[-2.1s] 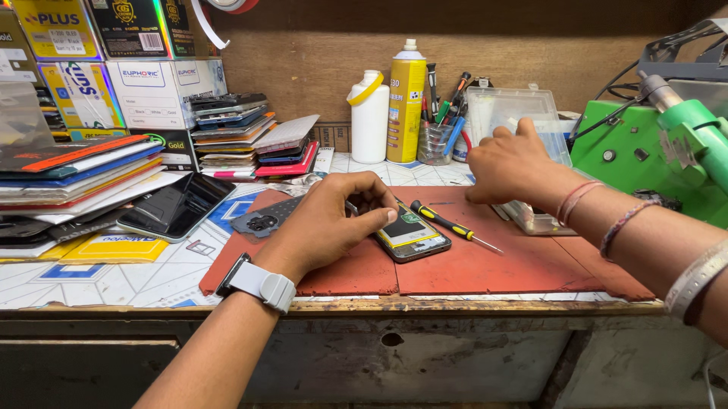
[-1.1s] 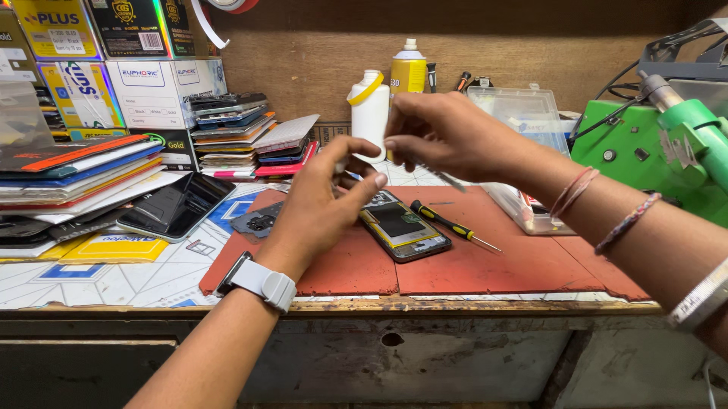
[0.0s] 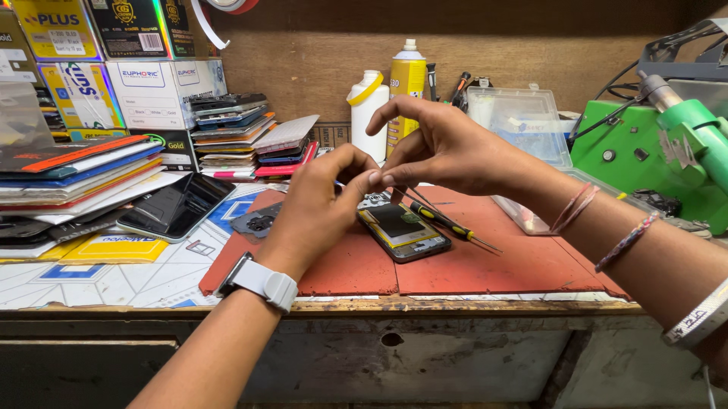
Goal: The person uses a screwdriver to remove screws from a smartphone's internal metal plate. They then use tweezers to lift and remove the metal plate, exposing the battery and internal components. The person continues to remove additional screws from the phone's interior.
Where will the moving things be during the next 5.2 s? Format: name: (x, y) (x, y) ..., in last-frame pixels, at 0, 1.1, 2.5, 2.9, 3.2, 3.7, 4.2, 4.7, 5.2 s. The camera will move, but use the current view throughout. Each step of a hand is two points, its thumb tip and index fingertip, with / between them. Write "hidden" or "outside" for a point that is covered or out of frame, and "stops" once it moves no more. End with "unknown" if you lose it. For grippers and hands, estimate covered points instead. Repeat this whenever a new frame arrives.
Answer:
metal tweezers: (415, 198) (410, 179) (442, 230) (442, 230) (442, 230) (442, 229) (442, 230) (445, 229) (458, 217)
left hand: (378, 174)/(372, 176) (375, 167)/(367, 166) (384, 207)/(379, 209) stops
right hand: (383, 178)/(374, 137) (396, 167)/(391, 186) (430, 245)/(422, 246) (427, 246)/(420, 245) (427, 248)/(420, 245) (432, 244)/(421, 241) (429, 249)/(417, 243) (429, 249)/(419, 244) (434, 233)/(424, 230)

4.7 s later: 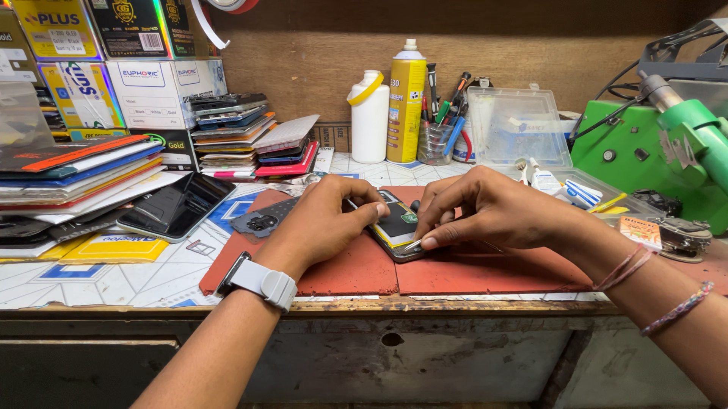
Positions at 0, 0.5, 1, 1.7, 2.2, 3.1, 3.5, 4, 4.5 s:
black and yellow screwdriver: (453, 226) (453, 226) (453, 226) (424, 169) (406, 185) (406, 186) (405, 187) (398, 188) (395, 188)
metal tweezers: (444, 227) (457, 215) (464, 218) (474, 223) stops
left hand: (384, 210)/(381, 211) (385, 210)/(382, 212) (386, 210)/(383, 211) (386, 208)/(388, 210) (396, 230)/(395, 230) (399, 232)/(399, 234) (397, 235)/(401, 234) (399, 230)/(402, 226) (406, 233)/(385, 234)
right hand: (428, 248)/(419, 243) (433, 232)/(423, 229) (460, 205)/(463, 195) (432, 157)/(420, 112) (414, 174)/(411, 119) (415, 177)/(413, 119) (408, 186)/(405, 123) (404, 177)/(389, 123) (404, 179)/(389, 129)

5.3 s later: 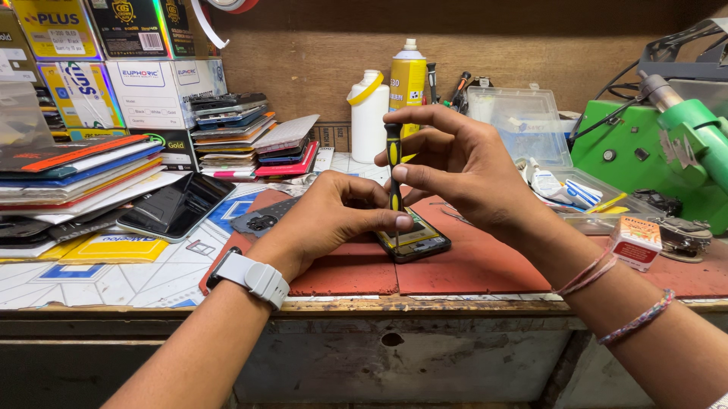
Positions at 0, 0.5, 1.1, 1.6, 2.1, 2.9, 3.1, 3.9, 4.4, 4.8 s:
black and yellow screwdriver: (395, 185) (395, 185) (421, 158) (428, 160) (438, 158) (435, 161) (433, 162) (409, 173) (405, 180) (402, 183)
left hand: (404, 224)/(396, 225) (403, 223)/(396, 225) (384, 196)/(395, 206) (395, 209)/(396, 211) (317, 197)/(315, 191) (282, 154)/(283, 146) (334, 158)/(342, 149) (393, 208)/(400, 200) (394, 214)/(403, 206) (390, 216)/(399, 213)
right hand: (400, 172)/(387, 120) (400, 170)/(387, 118) (432, 144)/(439, 100) (445, 145)/(455, 113) (454, 144)/(469, 112) (451, 146)/(465, 111) (447, 148)/(459, 109) (418, 161)/(421, 105) (411, 168)/(410, 111) (408, 172)/(405, 116)

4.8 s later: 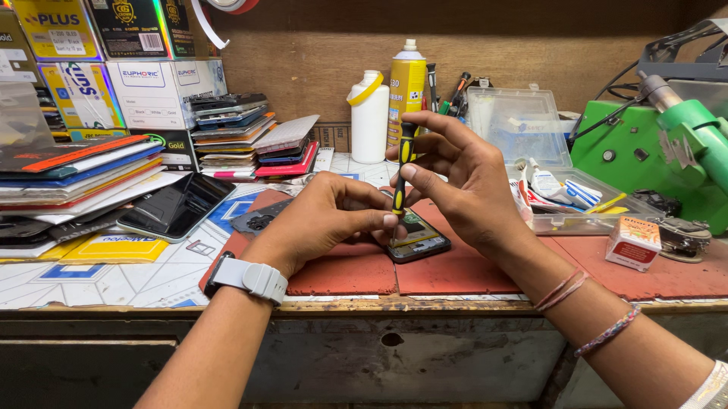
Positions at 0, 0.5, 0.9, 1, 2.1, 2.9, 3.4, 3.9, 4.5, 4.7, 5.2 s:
black and yellow screwdriver: (402, 184) (399, 185) (394, 184) (394, 184) (391, 184) (394, 185) (392, 185) (393, 185) (393, 185) (392, 185) (356, 172)
left hand: (389, 217)/(398, 213) (390, 223)/(398, 210) (394, 230)/(391, 205) (395, 231)/(391, 204) (393, 227)/(401, 198) (391, 206)/(403, 199) (397, 204)/(398, 203) (401, 205)/(393, 206) (396, 202)/(401, 202) (398, 204)/(398, 203) (369, 178)/(365, 192)
right hand: (407, 172)/(404, 116) (403, 174)/(399, 119) (409, 174)/(392, 118) (409, 174)/(391, 118) (413, 183)/(388, 120) (413, 181)/(389, 121) (412, 185)/(386, 123) (411, 185)/(386, 121) (410, 187)/(386, 121) (411, 188)/(389, 118) (465, 211)/(458, 199)

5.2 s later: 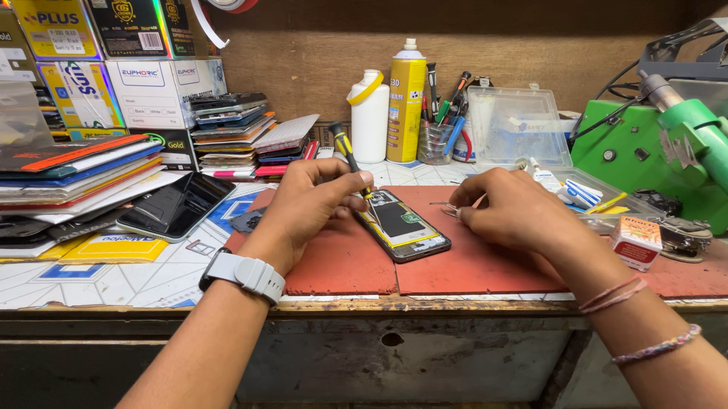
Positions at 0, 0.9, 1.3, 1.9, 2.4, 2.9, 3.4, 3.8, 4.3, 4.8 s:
black and yellow screwdriver: (356, 170) (361, 169) (361, 164) (402, 150) (413, 148) (437, 135) (430, 140) (435, 139) (435, 140) (420, 178)
left hand: (369, 177)/(365, 190) (364, 166)/(361, 186) (359, 155)/(367, 168) (360, 167)/(373, 179) (380, 191)/(384, 194) (338, 176)/(333, 175) (294, 200)/(295, 199) (291, 185)/(292, 183) (360, 178)/(363, 176) (388, 213)/(392, 217)
right hand: (465, 210)/(458, 198) (380, 196)/(374, 180) (389, 190)/(381, 162) (408, 167)/(407, 138) (408, 163)/(410, 146) (422, 154)/(428, 141) (417, 159)/(428, 145) (421, 158)/(433, 142) (420, 170)/(476, 78) (415, 208)/(424, 107)

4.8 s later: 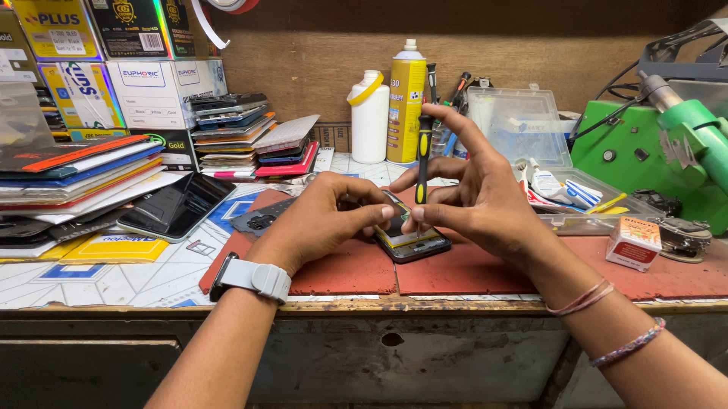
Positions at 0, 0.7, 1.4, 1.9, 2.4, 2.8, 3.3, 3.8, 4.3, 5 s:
left hand: (390, 213)/(394, 217) (386, 221)/(393, 221) (387, 220)/(393, 219) (387, 220)/(393, 220) (387, 219)/(392, 219) (386, 219)/(392, 219) (387, 219)/(391, 219) (386, 219)/(391, 221) (399, 204)/(408, 200) (429, 194)/(428, 200)
right hand: (417, 208)/(427, 107) (422, 216)/(425, 118) (418, 223)/(423, 119) (418, 213)/(427, 123) (430, 164)/(431, 125) (434, 160)/(434, 126) (432, 158)/(436, 126) (423, 163)/(428, 125) (438, 157)/(421, 126) (457, 161)/(425, 126)

